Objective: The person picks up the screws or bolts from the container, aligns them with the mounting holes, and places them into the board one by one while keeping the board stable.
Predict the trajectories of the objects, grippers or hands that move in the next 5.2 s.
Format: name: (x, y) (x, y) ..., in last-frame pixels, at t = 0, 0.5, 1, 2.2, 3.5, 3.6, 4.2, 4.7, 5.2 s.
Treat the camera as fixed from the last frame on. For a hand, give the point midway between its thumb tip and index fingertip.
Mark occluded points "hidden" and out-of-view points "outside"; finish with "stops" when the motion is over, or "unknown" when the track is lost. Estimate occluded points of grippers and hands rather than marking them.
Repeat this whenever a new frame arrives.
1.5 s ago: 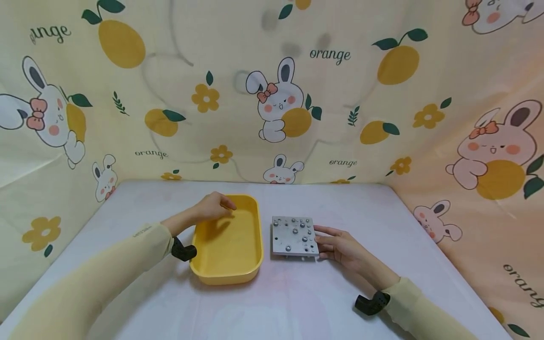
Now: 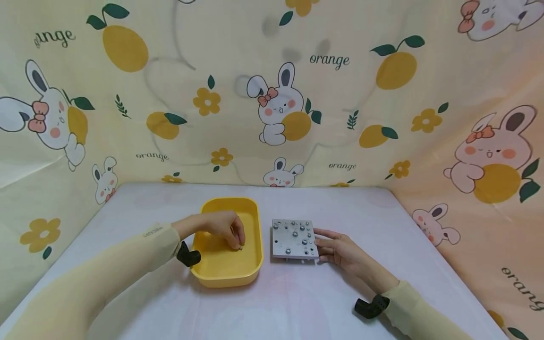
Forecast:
small silver screw: (241, 248) (244, 248) (243, 248) (290, 226) (286, 224) stops
left hand: (246, 245) (249, 249) (248, 250) (295, 224) (291, 224) (291, 224) (283, 207) (247, 212) (240, 214)

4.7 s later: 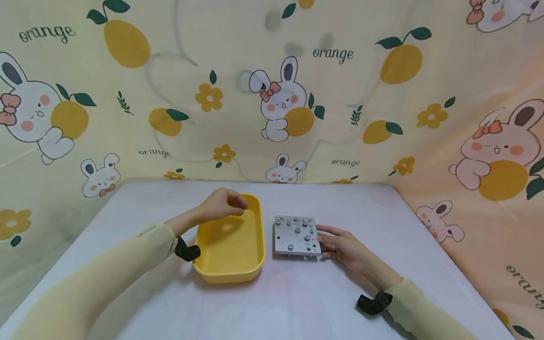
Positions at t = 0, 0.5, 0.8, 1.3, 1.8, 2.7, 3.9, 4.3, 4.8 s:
small silver screw: hidden hidden hidden hidden (251, 215) (255, 220) (259, 200) (285, 215) (309, 238)
left hand: (250, 209) (243, 211) (242, 209) (243, 210) (253, 216) (262, 219) (265, 199) (290, 213) (313, 236)

